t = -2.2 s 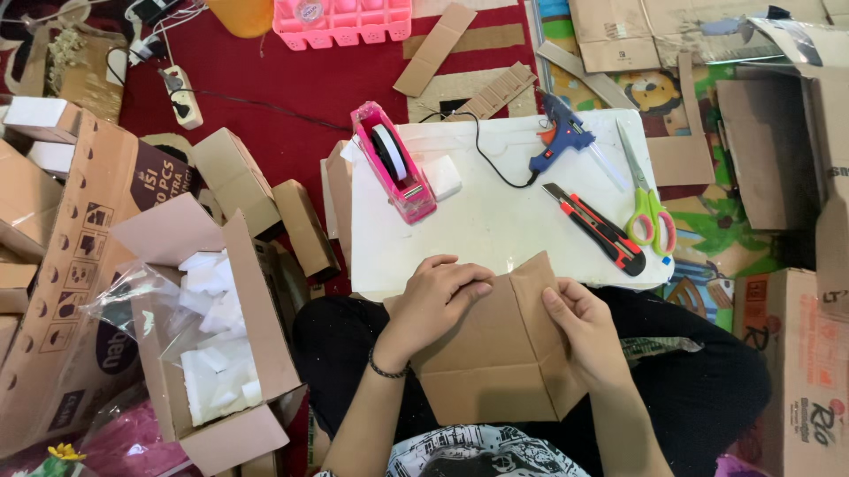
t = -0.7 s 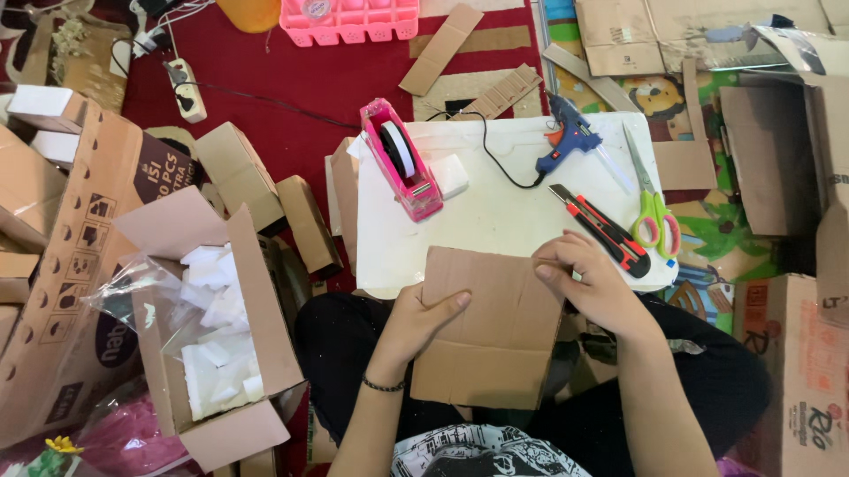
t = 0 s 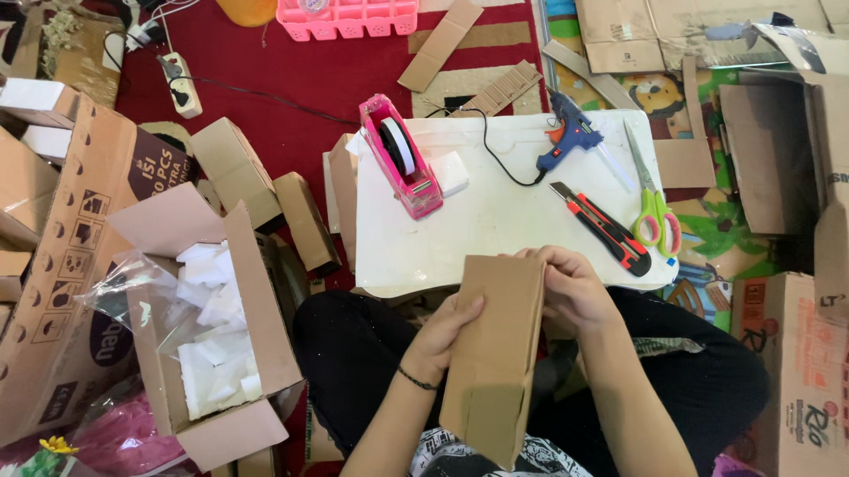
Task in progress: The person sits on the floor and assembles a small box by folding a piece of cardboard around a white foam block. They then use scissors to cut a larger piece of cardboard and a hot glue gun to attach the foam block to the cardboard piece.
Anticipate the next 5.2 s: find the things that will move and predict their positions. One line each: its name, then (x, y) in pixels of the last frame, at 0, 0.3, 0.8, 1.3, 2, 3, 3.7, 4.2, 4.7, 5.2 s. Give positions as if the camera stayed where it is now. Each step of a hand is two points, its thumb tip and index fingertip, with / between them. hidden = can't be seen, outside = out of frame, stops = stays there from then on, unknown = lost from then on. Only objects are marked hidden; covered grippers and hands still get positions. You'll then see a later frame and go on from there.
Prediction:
creased brown cardboard piece with jelly logo: (494, 351) (483, 320) (478, 350) (505, 305) (506, 325) (477, 329) (446, 315) (466, 344) (479, 344) (469, 355)
white square foam block: (448, 174) (448, 174) (448, 174) (448, 174) (448, 174) (448, 174) (474, 174) (491, 332) (496, 350) (487, 357)
left hand: (492, 295)/(502, 293) (478, 291)/(478, 285) (474, 283)/(500, 298) (516, 319)/(470, 257) (503, 362)/(492, 294) (501, 359)/(470, 293) (466, 341)/(438, 282) (514, 382)/(474, 292) (514, 391)/(496, 312) (521, 388)/(489, 318)
right hand: (541, 264)/(534, 277) (522, 271)/(521, 236) (504, 288)/(502, 276) (514, 268)/(521, 244) (537, 339)/(543, 283) (541, 334)/(507, 262) (482, 164)/(495, 152) (508, 327)/(515, 305) (509, 336)/(516, 309) (506, 344)/(544, 331)

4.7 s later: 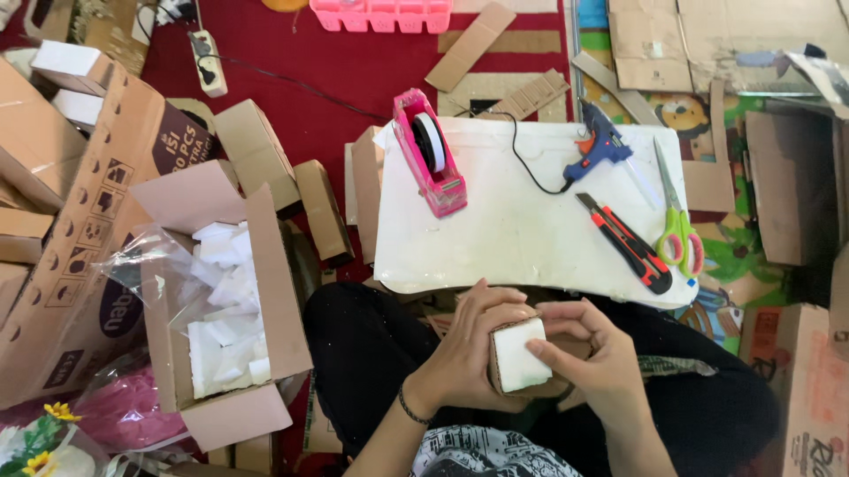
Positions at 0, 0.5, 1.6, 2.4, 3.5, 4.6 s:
creased brown cardboard piece with jelly logo: (501, 347) (492, 357) (487, 360) (494, 355) (508, 359) (508, 357)
white square foam block: (521, 354) (517, 360) (516, 362) (526, 352) (554, 355) (538, 365)
left hand: (535, 396)/(526, 315) (546, 394)/(519, 321) (547, 392)/(516, 327) (557, 383)/(526, 316) (547, 414)/(531, 309) (561, 405)/(544, 329)
right hand: (532, 342)/(539, 316) (528, 350)/(568, 340) (532, 385)/(535, 327) (558, 409)/(548, 310) (571, 382)/(564, 376) (551, 399)/(565, 367)

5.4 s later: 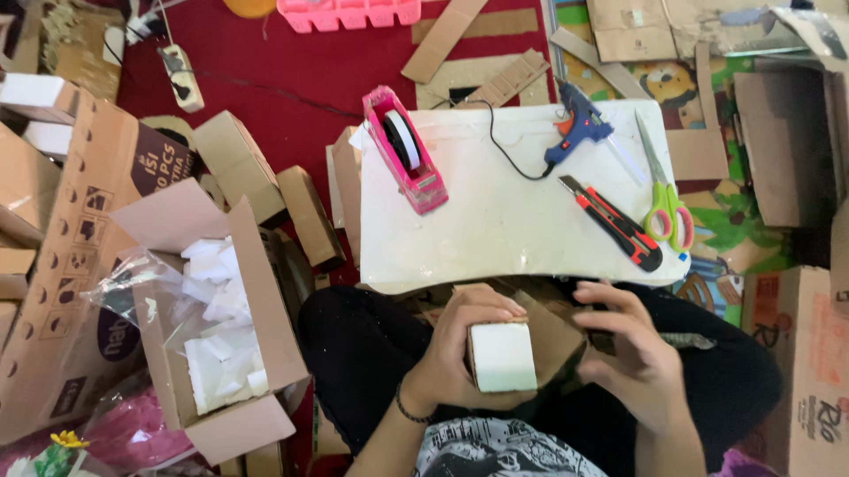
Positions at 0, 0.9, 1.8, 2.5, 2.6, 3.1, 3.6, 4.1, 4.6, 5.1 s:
creased brown cardboard piece with jelly logo: (475, 352) (492, 356) (489, 361) (500, 367) (497, 368) (497, 368) (509, 370) (514, 333) (532, 371) (534, 361)
white square foam block: (503, 356) (518, 357) (515, 365) (531, 369) (530, 368) (529, 370) (542, 373) (511, 330) (533, 371) (534, 363)
left hand: (535, 393)/(509, 318) (537, 407)/(530, 319) (540, 412)/(528, 328) (572, 413)/(534, 324) (568, 407)/(534, 324) (572, 413)/(532, 324) (582, 429)/(546, 328) (546, 366)/(514, 292) (564, 416)/(544, 329) (570, 410)/(533, 298)
right hand: (578, 361)/(577, 320) (537, 361)/(550, 355) (553, 351)/(553, 333) (569, 341)/(552, 325) (567, 338)/(559, 307) (565, 333)/(546, 308) (579, 332)/(553, 309) (557, 330)/(546, 300) (573, 368)/(548, 312) (575, 354)/(540, 277)

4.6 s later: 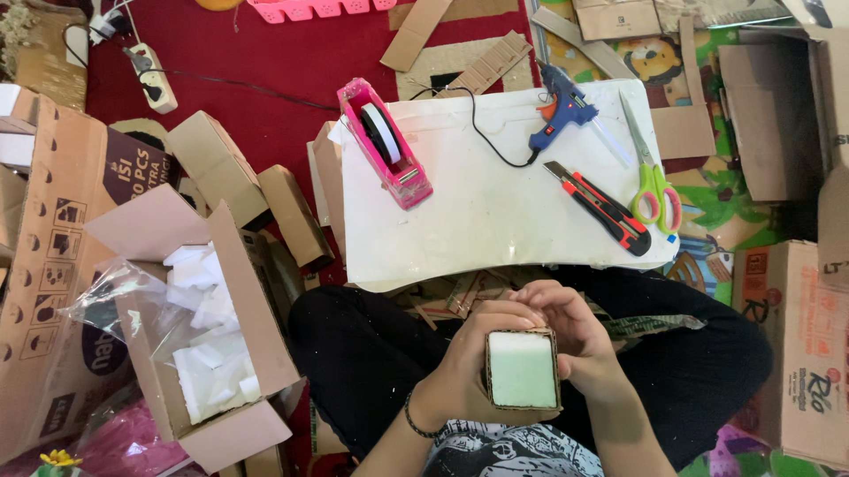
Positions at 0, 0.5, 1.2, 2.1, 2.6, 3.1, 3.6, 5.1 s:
creased brown cardboard piece with jelly logo: (520, 370) (521, 360) (503, 358) (510, 359) (530, 375) (529, 366) (499, 281) (500, 235)
white square foam block: (521, 370) (521, 361) (505, 355) (510, 359) (530, 375) (528, 365) hidden (506, 290)
left hand: (553, 414)/(530, 327) (559, 407)/(518, 296) (514, 406)/(498, 302) (530, 403)/(511, 298) (557, 422)/(530, 330) (559, 404)/(529, 323) (535, 361)/(555, 380) (466, 294)/(461, 282)
right hand: (561, 364)/(535, 307) (562, 351)/(526, 272) (545, 365)/(539, 324) (542, 351)/(531, 309) (548, 347)/(548, 329) (538, 328)/(529, 304) (570, 341)/(551, 313) (548, 290)/(560, 279)

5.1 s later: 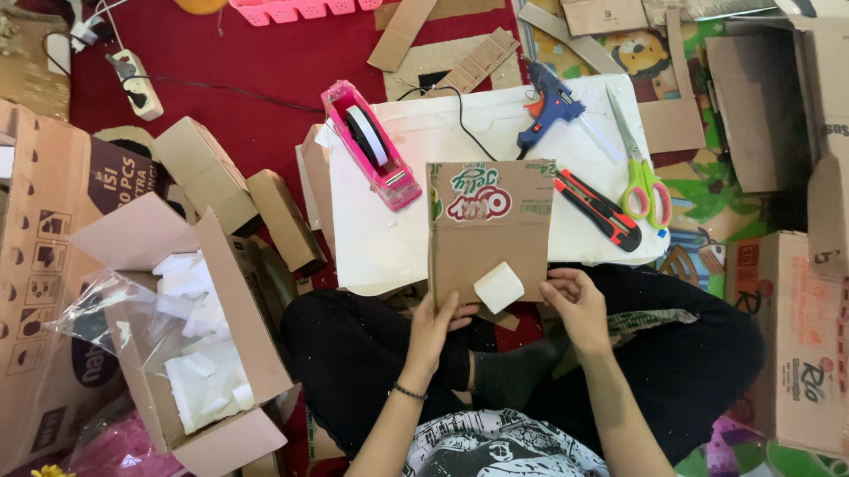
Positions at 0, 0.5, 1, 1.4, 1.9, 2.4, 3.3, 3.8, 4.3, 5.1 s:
creased brown cardboard piece with jelly logo: (491, 232) (486, 226) (390, 225) (418, 241) (385, 215) (439, 207) (455, 210) (456, 208) stops
white square foam block: (499, 288) (510, 274) (568, 228) stops
green-handled scissors: (639, 170) (639, 170) (639, 170) (639, 171) (693, 180) (544, 325) (542, 309) (538, 304) stops
left hand: (458, 293)/(453, 281) (477, 294)/(458, 268) (419, 275)/(414, 271) (413, 282)/(405, 266) (420, 290)/(408, 267) (465, 285)/(408, 246) (466, 271)/(456, 257) (466, 268)/(460, 258) (464, 268)/(458, 256) (469, 269)/(456, 252)
right hand: (541, 286)/(552, 274) (499, 287)/(514, 256) (622, 214)/(636, 203) (635, 200)/(655, 184) (677, 217)/(691, 193) (551, 355)/(519, 322) (537, 332)/(517, 306) (533, 329)/(514, 304) (532, 327)/(513, 303) (527, 325)/(513, 301)

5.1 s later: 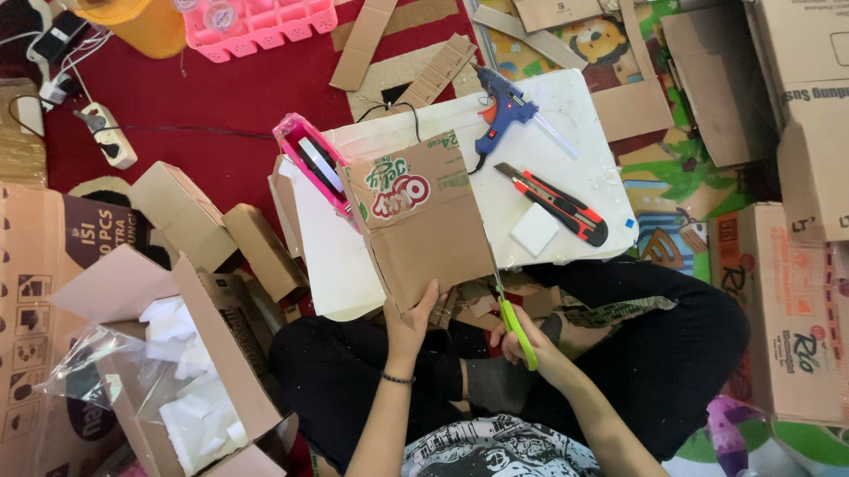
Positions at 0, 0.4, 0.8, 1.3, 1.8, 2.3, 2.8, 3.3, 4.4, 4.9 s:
creased brown cardboard piece with jelly logo: (422, 219) (421, 218) (420, 219) (423, 220) (423, 220) (427, 232) stops
left hand: (439, 283)/(426, 266) (437, 280)/(426, 272) (440, 279)/(428, 272) (441, 280)/(433, 279) (440, 278)/(433, 277) (447, 290)/(425, 280) (447, 293)/(440, 297) (440, 293)/(436, 290) stops
right hand: (506, 330)/(494, 306) (503, 332)/(494, 313) (497, 337)/(494, 316) (495, 341)/(496, 318) (491, 343)/(495, 323) (494, 334)/(493, 315) (499, 335)/(495, 316) stops

